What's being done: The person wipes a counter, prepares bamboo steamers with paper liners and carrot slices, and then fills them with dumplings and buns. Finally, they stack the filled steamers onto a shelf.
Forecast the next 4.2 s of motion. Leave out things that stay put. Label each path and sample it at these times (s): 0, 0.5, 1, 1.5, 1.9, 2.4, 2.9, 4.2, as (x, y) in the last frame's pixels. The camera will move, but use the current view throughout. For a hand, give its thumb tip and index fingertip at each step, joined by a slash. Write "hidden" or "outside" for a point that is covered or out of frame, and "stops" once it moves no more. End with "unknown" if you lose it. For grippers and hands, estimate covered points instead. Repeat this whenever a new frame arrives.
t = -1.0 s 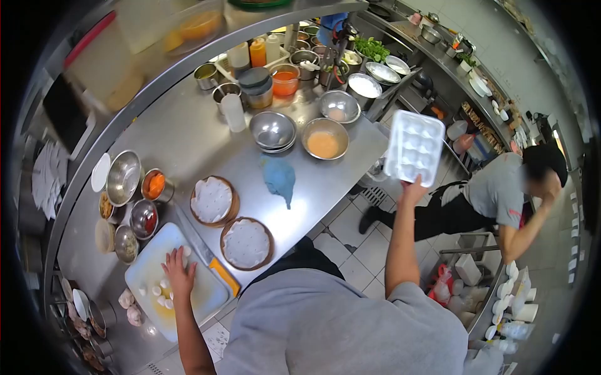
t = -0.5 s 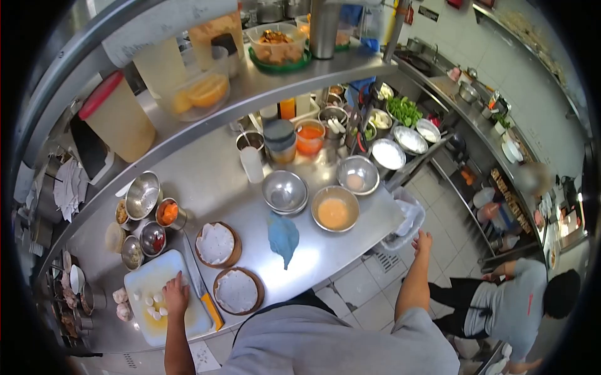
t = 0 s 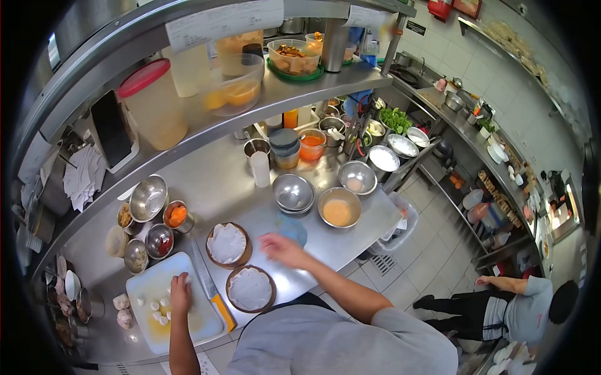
white dumpling: hidden (222, 291) (222, 236) (232, 232) (221, 231) stops
white dumpling: (187, 278) (212, 301) (212, 255) (224, 240) (225, 242) stops
white dumpling: hidden (182, 300) (182, 300) (182, 300) (182, 300) (182, 300) (182, 300) (230, 236)
left hand: (188, 286)/(186, 275) (214, 296)/(212, 288) (213, 259)/(213, 250) (222, 243)/(222, 235) (229, 251)/(223, 246) (230, 252)/(221, 240) (175, 283)/(171, 275) (212, 252)/(210, 243)
right hand: (269, 251)/(262, 238) (220, 298)/(215, 288) (225, 244)/(220, 231) (237, 239)/(228, 227) (228, 234)/(220, 228) (225, 234)/(216, 231) (200, 272)/(189, 271) (233, 236)/(226, 233)

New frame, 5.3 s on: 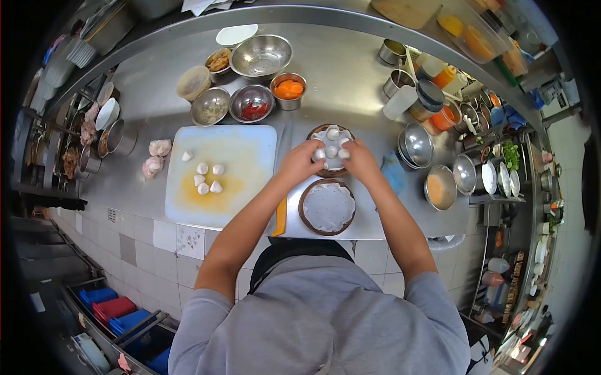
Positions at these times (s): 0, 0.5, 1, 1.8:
white dumpling: (344, 154) (341, 160) (335, 163) (332, 157)
white dumpling: (218, 170) (218, 170) (218, 170) (254, 174)
white dumpling: (216, 187) (216, 187) (216, 187) (249, 204)
left hand: (322, 161)/(318, 150) (324, 164)/(321, 155) (309, 163)/(305, 152) (253, 212)/(249, 197)
right hand: (347, 159)/(346, 148) (341, 165)/(340, 159) (333, 160)/(335, 153) (254, 182)/(250, 170)

